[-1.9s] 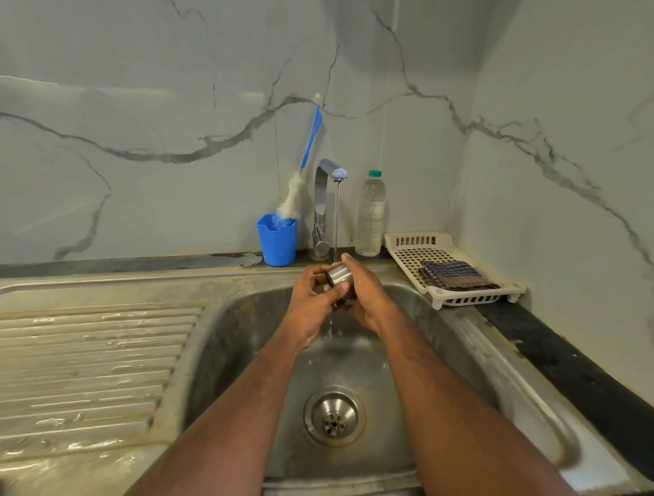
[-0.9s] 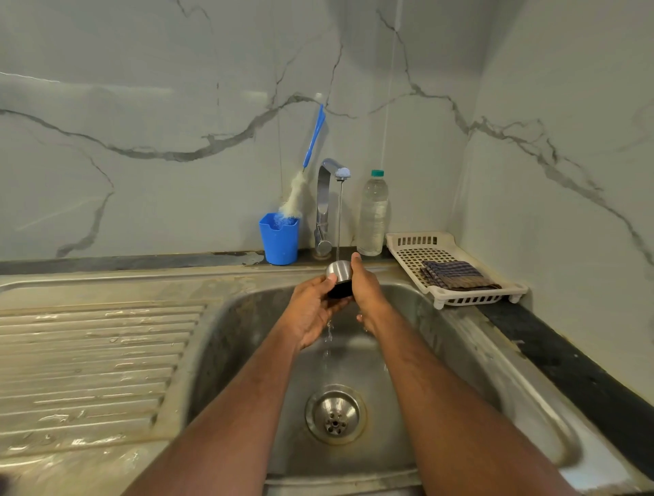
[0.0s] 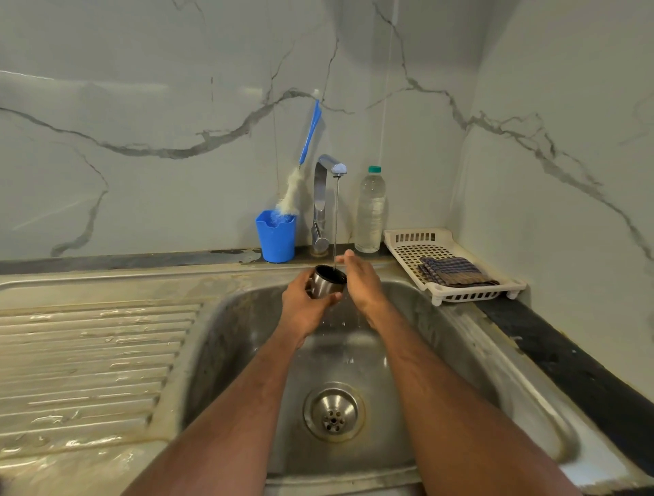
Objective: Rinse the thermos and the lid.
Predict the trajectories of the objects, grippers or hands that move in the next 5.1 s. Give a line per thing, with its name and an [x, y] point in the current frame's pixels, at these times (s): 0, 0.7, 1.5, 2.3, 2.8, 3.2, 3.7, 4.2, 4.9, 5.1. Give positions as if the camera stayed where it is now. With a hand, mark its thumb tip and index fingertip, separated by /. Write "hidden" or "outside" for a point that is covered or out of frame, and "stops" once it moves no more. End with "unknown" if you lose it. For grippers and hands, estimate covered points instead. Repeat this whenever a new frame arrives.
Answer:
steel thermos cup lid: [327, 281] [333, 280] [318, 301] [320, 292] [329, 312] [329, 299] [332, 298] [324, 289] [328, 287] [333, 290]
left hand: [342, 297]/[327, 272] [344, 305]/[332, 275] [331, 313]/[322, 304] [310, 282]/[336, 309] [315, 328]/[324, 337] [320, 322]/[328, 331] [319, 315]/[317, 283] [335, 297]/[335, 290] [342, 292]/[338, 279] [345, 298]/[341, 276]
right hand: [351, 248]/[333, 264] [316, 290]/[328, 275] [329, 277]/[326, 313] [317, 283]/[313, 290] [319, 317]/[337, 312] [311, 305]/[333, 293] [322, 316]/[328, 286] [331, 271]/[314, 271] [330, 276]/[322, 270] [334, 266]/[326, 270]

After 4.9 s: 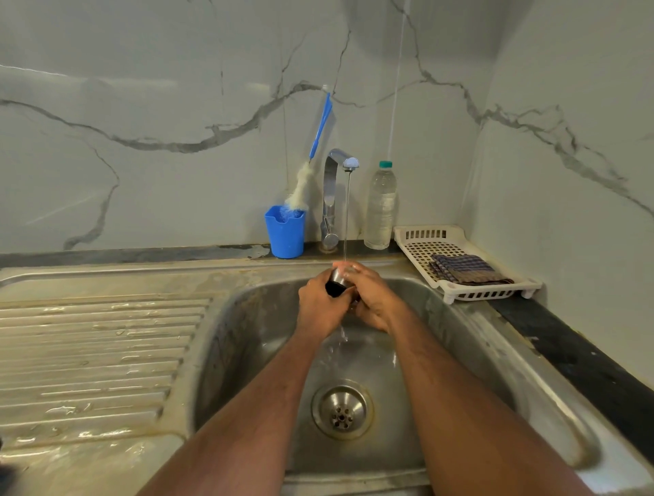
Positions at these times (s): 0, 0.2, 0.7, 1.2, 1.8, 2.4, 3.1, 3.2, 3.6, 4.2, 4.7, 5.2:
steel thermos cup lid: [337, 283] [342, 286] [343, 283] [338, 287] [336, 287] [343, 299] [337, 294] [336, 293] [340, 286] [343, 277] [357, 285] [368, 288]
left hand: [352, 289]/[348, 276] [355, 295]/[350, 273] [358, 297]/[346, 271] [351, 301]/[338, 275] [345, 290]/[335, 272] [353, 308]/[346, 283] [341, 298]/[330, 278] [340, 299]/[327, 271] [354, 304]/[333, 278] [335, 313]/[326, 283] [312, 304]/[319, 282] [322, 261]/[326, 233]
right hand: [340, 272]/[332, 267] [343, 263]/[335, 267] [356, 268]/[341, 278] [346, 292]/[341, 281] [354, 284]/[346, 289] [348, 267]/[342, 283] [349, 288]/[334, 295] [346, 285]/[333, 297] [348, 267]/[340, 278] [327, 288]/[346, 268] [344, 294]/[363, 269] [353, 297]/[375, 269]

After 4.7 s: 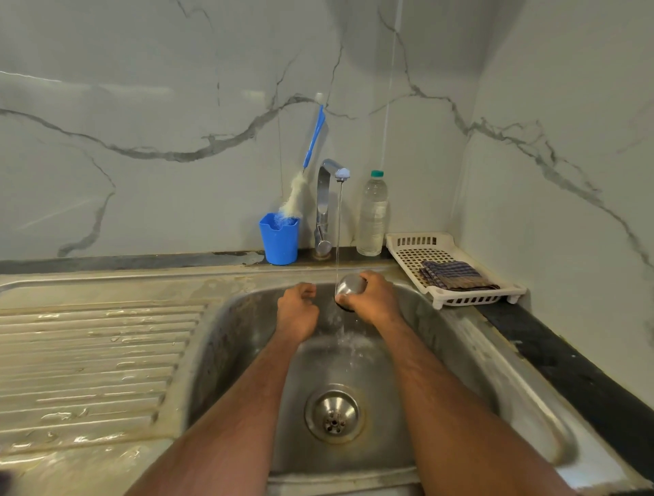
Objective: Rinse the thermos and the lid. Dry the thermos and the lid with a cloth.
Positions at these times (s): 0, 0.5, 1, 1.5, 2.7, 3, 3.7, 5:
steel thermos cup lid: [349, 290] [359, 294] [358, 281] [317, 293] [52, 467] stops
checkered cloth: [457, 275] [457, 275] [457, 275] [457, 275] [457, 275] [457, 275] [450, 274] [128, 290]
left hand: [306, 309]/[313, 288] [316, 267]/[320, 240] [315, 255]/[326, 231] [255, 319]/[265, 325] [64, 396]/[67, 415] [288, 331]/[283, 340] [428, 298]/[428, 289] [23, 365]/outside
right hand: [337, 300]/[356, 275] [346, 302]/[367, 275] [345, 292]/[364, 267] [302, 308]/[320, 277] [112, 430]/[129, 374] [333, 336]/[326, 331] [455, 280]/[476, 273] [128, 288]/[128, 272]

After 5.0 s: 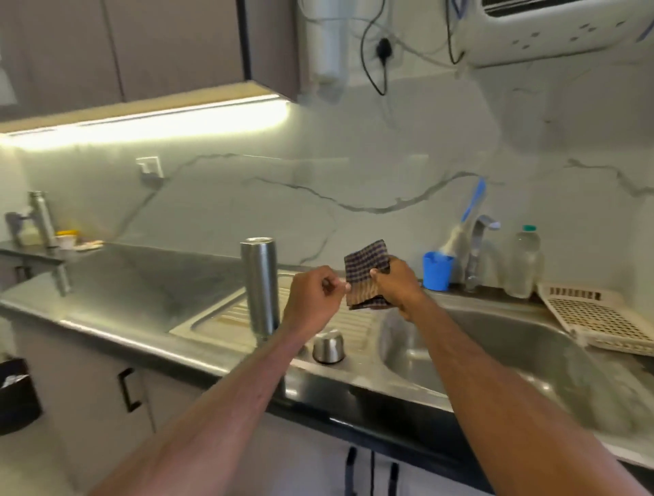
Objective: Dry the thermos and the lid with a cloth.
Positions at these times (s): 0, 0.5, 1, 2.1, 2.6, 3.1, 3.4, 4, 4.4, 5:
steel thermos bottle: [262, 287] [261, 288] [317, 242] [462, 318] [455, 323] [433, 304] [447, 305] [448, 310] [449, 317] [452, 322]
checkered cloth: [367, 274] [328, 274] [382, 286] [473, 290] [489, 274] [442, 289] [466, 285] [473, 284] [457, 275] [468, 270]
left hand: [347, 287]/[338, 288] [283, 290]/[250, 269] [337, 255]/[307, 230] [460, 341]/[449, 310] [474, 327]/[455, 304] [434, 289]/[432, 292] [442, 288]/[447, 289] [452, 288]/[451, 287] [447, 292]/[456, 294] [463, 299]/[458, 304]
right hand: [372, 271]/[370, 265] [335, 268]/[330, 263] [387, 280]/[384, 281] [482, 307]/[472, 297] [486, 287]/[489, 271] [441, 307]/[440, 278] [458, 293]/[460, 276] [462, 292]/[462, 276] [449, 287]/[457, 262] [461, 287]/[469, 262]

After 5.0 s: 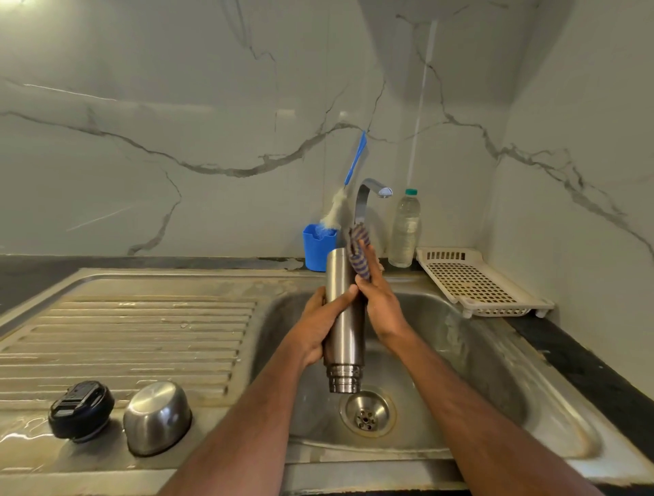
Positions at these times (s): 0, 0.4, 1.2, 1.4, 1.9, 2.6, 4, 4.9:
steel thermos bottle: [344, 318] [338, 319] [339, 303] [322, 301] [314, 296] [334, 304] [289, 265] [298, 268]
checkered cloth: [360, 252] [337, 269] [363, 284] [345, 281] [353, 307] [349, 260] [354, 297] [357, 275]
left hand: [358, 292]/[350, 294] [337, 289]/[340, 293] [331, 274]/[338, 277] [311, 265]/[331, 275] [312, 263]/[322, 272] [338, 270]/[338, 270] [330, 278]/[302, 262] [333, 277]/[310, 265]
right hand: [354, 276]/[361, 242] [336, 296]/[335, 259] [357, 294]/[345, 282] [341, 296]/[335, 270] [348, 301]/[335, 289] [341, 283]/[339, 253] [355, 285]/[353, 290] [363, 293]/[357, 266]

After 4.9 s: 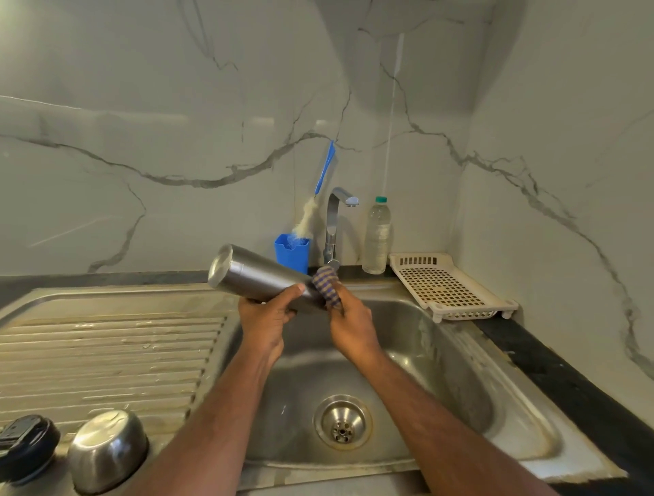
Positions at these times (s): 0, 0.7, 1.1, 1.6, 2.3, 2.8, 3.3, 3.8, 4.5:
steel thermos bottle: [266, 280] [256, 277] [315, 308] [335, 321] [304, 293] [223, 241] [140, 248] [148, 251] [147, 252]
checkered cloth: [327, 285] [323, 303] [343, 278] [330, 282] [335, 283] [283, 292] [201, 280] [191, 278] [185, 274]
left hand: [302, 289]/[278, 276] [298, 290]/[273, 277] [340, 325]/[310, 288] [336, 350]/[323, 313] [329, 307]/[301, 281] [256, 255]/[216, 238] [168, 263]/[131, 239] [171, 267]/[140, 249] [153, 281]/[125, 265]
right hand: [333, 302]/[326, 276] [332, 295]/[323, 294] [336, 288]/[327, 275] [345, 295]/[323, 277] [335, 299]/[322, 283] [290, 287]/[289, 283] [220, 292]/[208, 273] [206, 285]/[199, 268] [196, 277]/[193, 261]

